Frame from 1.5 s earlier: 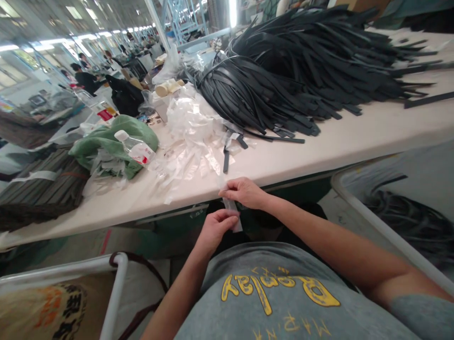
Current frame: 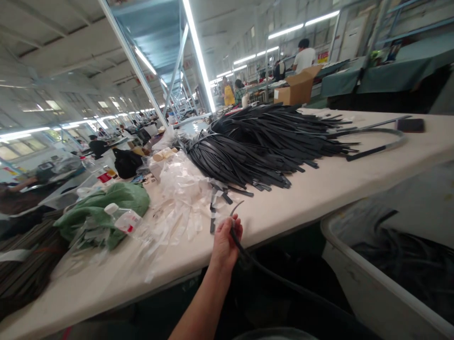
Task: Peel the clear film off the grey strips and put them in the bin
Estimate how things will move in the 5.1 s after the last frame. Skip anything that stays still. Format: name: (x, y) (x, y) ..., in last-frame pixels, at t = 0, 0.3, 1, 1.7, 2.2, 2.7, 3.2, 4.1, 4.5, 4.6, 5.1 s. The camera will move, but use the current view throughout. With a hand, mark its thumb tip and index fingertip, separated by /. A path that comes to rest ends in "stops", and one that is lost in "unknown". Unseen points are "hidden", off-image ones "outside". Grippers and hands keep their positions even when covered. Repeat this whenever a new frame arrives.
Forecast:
clear plastic film sleeve: (226, 223) (236, 249) (232, 257) (220, 265) (223, 299) outside outside (179, 320) (174, 332) outside outside
dark grey strip: (291, 286) (311, 324) (279, 298) (282, 314) (277, 335) outside (200, 325) (199, 337) (192, 335) outside outside
left hand: (233, 217)/(232, 219) (245, 245)/(243, 247) (238, 257)/(240, 262) (245, 282)/(249, 282) (258, 329)/(263, 317) outside (175, 335)/outside (184, 319)/(183, 319) (182, 328)/(186, 323) (164, 327)/(172, 318) outside

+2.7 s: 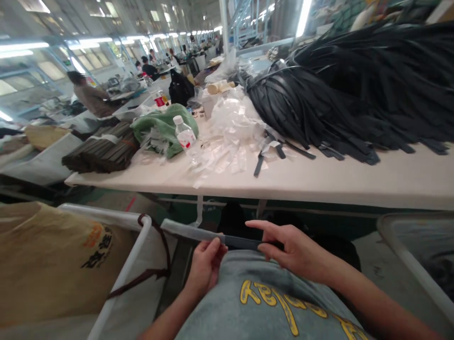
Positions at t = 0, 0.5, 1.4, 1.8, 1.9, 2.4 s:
clear plastic film sleeve: (193, 232) (206, 225) (216, 219) (216, 222) (221, 229) (209, 261)
dark grey strip: (245, 244) (239, 227) (237, 232) (230, 230) (235, 237) (226, 262)
left hand: (219, 239)/(218, 240) (217, 224)/(217, 231) (219, 220)/(220, 220) (220, 224)/(224, 223) (205, 218)/(211, 216) (193, 221)/(198, 220)
right hand: (264, 250)/(245, 226) (245, 224)/(238, 207) (243, 238)/(230, 236) (229, 227)/(224, 232) (241, 231)/(237, 239) (262, 208)/(257, 215)

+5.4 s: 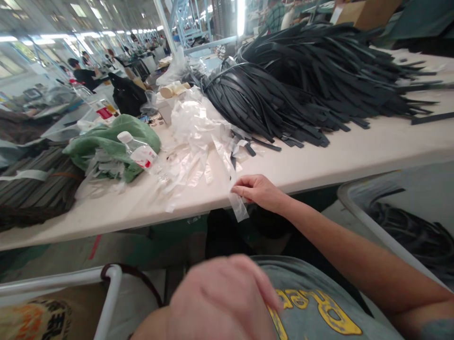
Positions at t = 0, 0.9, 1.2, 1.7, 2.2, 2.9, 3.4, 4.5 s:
clear plastic film sleeve: (236, 198) (226, 201) (227, 201) (262, 175) (254, 193) (241, 201) (242, 211) (264, 215)
dark grey strip: hidden (266, 142) (271, 133) (315, 215) (328, 261) (288, 234) (293, 250) (307, 256)
left hand: (246, 281)/(234, 292) (237, 215)/(235, 221) (239, 208)/(234, 208) (275, 170)/(273, 172) (269, 194)/(264, 197) (248, 202)/(250, 206) (256, 221)/(256, 222) (292, 239)/(291, 237)
right hand: (233, 190)/(235, 196) (269, 148)/(270, 143) (281, 141)/(284, 142) (343, 246)/(344, 257) unknown

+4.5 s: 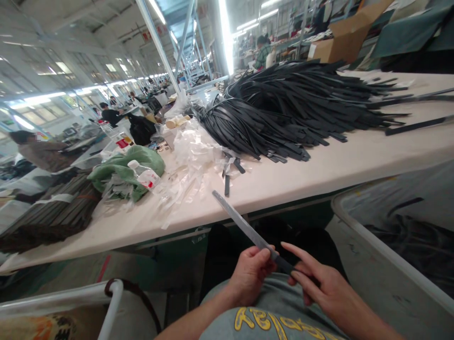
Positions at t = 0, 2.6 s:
clear plastic film sleeve: (245, 225) (264, 273)
dark grey strip: (282, 263) (275, 285)
left hand: (266, 246)/(269, 246) (216, 177)/(220, 173)
right hand: (293, 269)/(280, 245) (331, 286)/(320, 292)

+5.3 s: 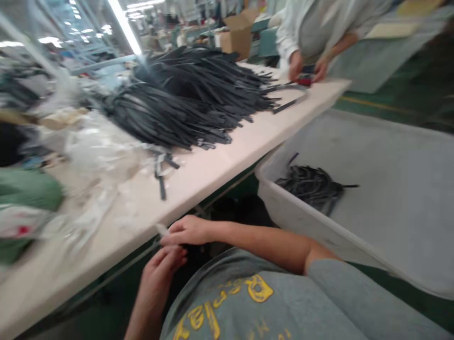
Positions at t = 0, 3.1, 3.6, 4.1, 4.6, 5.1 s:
clear plastic film sleeve: (163, 230) hidden (192, 184) (184, 205) (160, 223) (159, 227)
dark grey strip: hidden (199, 143) (232, 212) (240, 232) (209, 225) (201, 244)
right hand: (164, 247)/(169, 249) (206, 151)/(212, 156) unknown

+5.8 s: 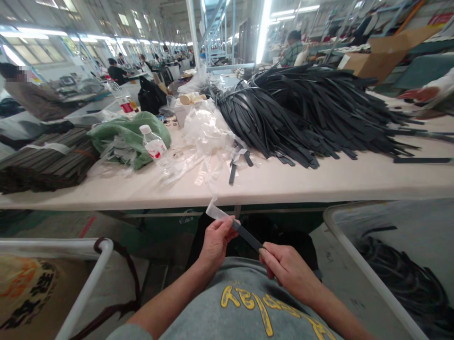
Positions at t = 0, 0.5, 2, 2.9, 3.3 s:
clear plastic film sleeve: (219, 213) (169, 242) (174, 243) (208, 234) (217, 244)
dark grey strip: (252, 240) (234, 263) (201, 241) (222, 236) (229, 245)
left hand: (231, 219)/(233, 220) (190, 253)/(195, 254) (186, 240)/(186, 243) (189, 235)/(187, 236) (190, 238)/(190, 237)
right hand: (258, 249)/(265, 270) (248, 266)/(229, 246) (200, 237)/(193, 226) (235, 247)/(227, 244) (228, 242)/(223, 247)

